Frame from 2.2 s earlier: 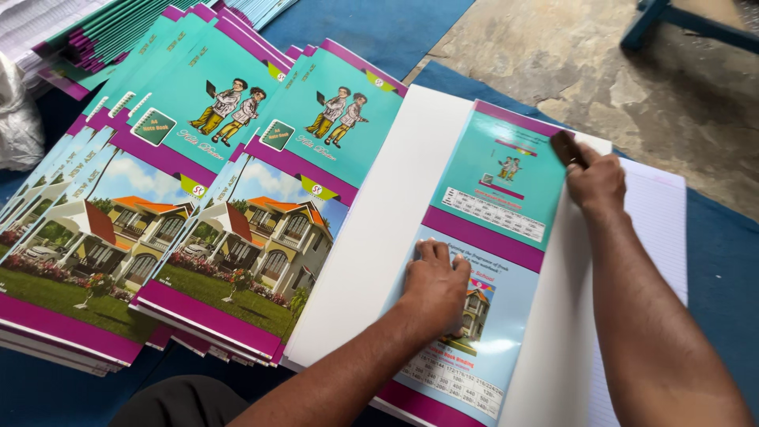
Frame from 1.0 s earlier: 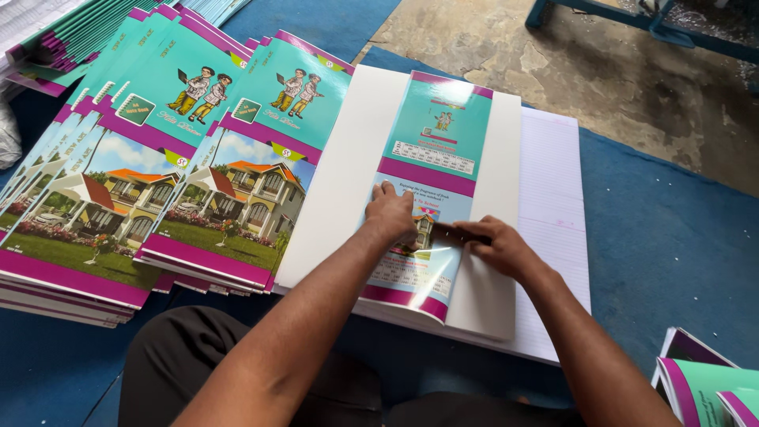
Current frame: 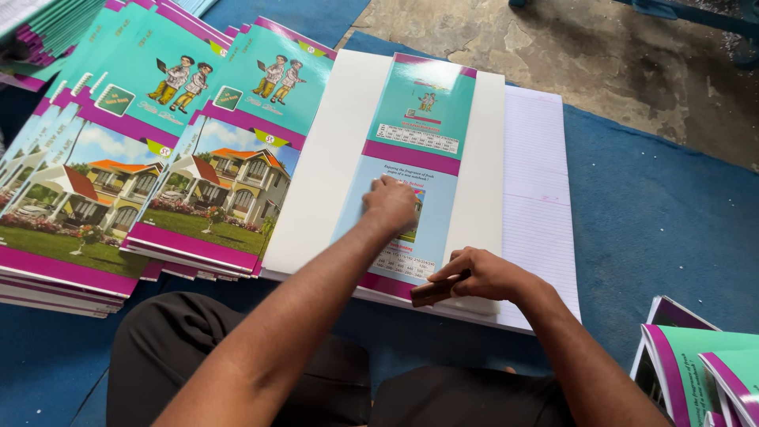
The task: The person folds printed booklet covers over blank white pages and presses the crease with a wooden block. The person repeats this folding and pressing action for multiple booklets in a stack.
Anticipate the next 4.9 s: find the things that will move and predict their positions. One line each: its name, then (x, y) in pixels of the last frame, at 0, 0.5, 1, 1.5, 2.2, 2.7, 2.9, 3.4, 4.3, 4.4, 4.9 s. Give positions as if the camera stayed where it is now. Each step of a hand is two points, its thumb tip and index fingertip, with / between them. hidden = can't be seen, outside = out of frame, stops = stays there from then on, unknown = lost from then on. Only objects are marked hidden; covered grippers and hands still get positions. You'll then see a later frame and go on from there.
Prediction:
brown wooden block: (440, 288) (509, 249) (542, 252) stops
printed teal and purple booklet cover: (407, 178) (403, 174) (393, 162) (398, 84) (298, 119) (245, 142) (246, 144) (240, 144) stops
printed teal and purple booklet cover: hidden hidden (403, 181) (403, 181) (403, 181) (403, 181) (403, 181) (403, 181) (415, 180) (414, 176) (431, 178)
left hand: (409, 217)/(395, 183) (447, 234)/(419, 182) (428, 204)/(424, 199) (383, 152)/(385, 142) (244, 120)/(242, 109) (164, 146)/(164, 121) (163, 156)/(161, 131) (207, 158)/(194, 131) (301, 166)/(295, 163) (301, 164)/(297, 165) (329, 192)/(318, 180)
right hand: (456, 295)/(431, 280) (506, 249)/(501, 231) (542, 256)/(552, 231) (488, 229)/(503, 232) (476, 234)/(509, 227) (468, 235)/(512, 221) (470, 233)/(513, 220) (468, 232)/(500, 222) (511, 209)/(510, 198) (515, 210)/(513, 200) (515, 225)/(535, 207)

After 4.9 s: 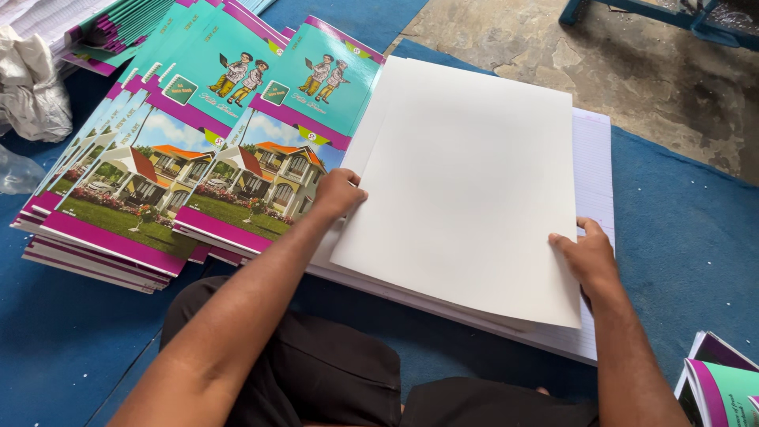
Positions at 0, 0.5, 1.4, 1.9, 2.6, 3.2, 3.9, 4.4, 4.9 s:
printed teal and purple booklet cover: (468, 187) (494, 189) (504, 174) (472, 161) (462, 163) (456, 169) (451, 172) (454, 176) (457, 176)
left hand: (366, 194)/(357, 182) (390, 201)/(383, 192) (393, 202)/(402, 175) (424, 175)/(413, 189) (413, 181)/(400, 183) (391, 179)/(385, 169) (389, 180)/(385, 171) (404, 177)/(411, 172) (431, 208)/(421, 183)
right hand: (554, 241)/(575, 225) (609, 213)/(604, 201) (487, 206)/(494, 173) (432, 201)/(436, 174) (461, 166)/(483, 132) (452, 174)/(474, 140) (443, 176)/(466, 143) (444, 180)/(467, 151) (443, 182)/(465, 156)

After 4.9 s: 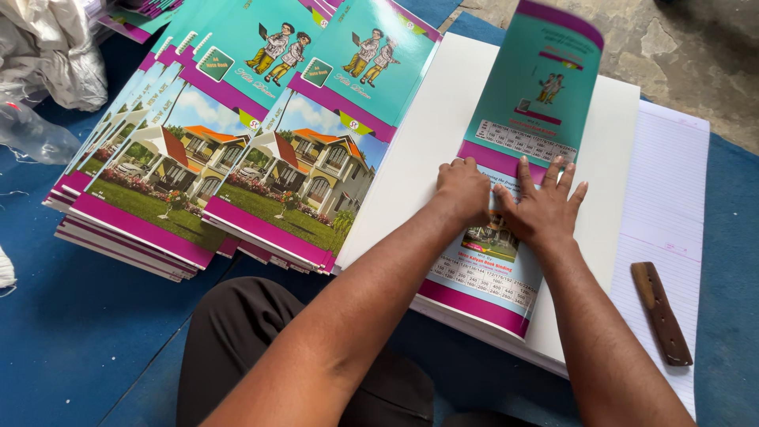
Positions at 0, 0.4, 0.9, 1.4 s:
left hand: (481, 217)/(472, 188) (478, 243)/(489, 186) (477, 243)/(495, 182) (475, 241)/(494, 177)
right hand: (497, 188)/(525, 160) (501, 189)/(525, 159) (517, 201)/(540, 166) (621, 264)/(644, 244)

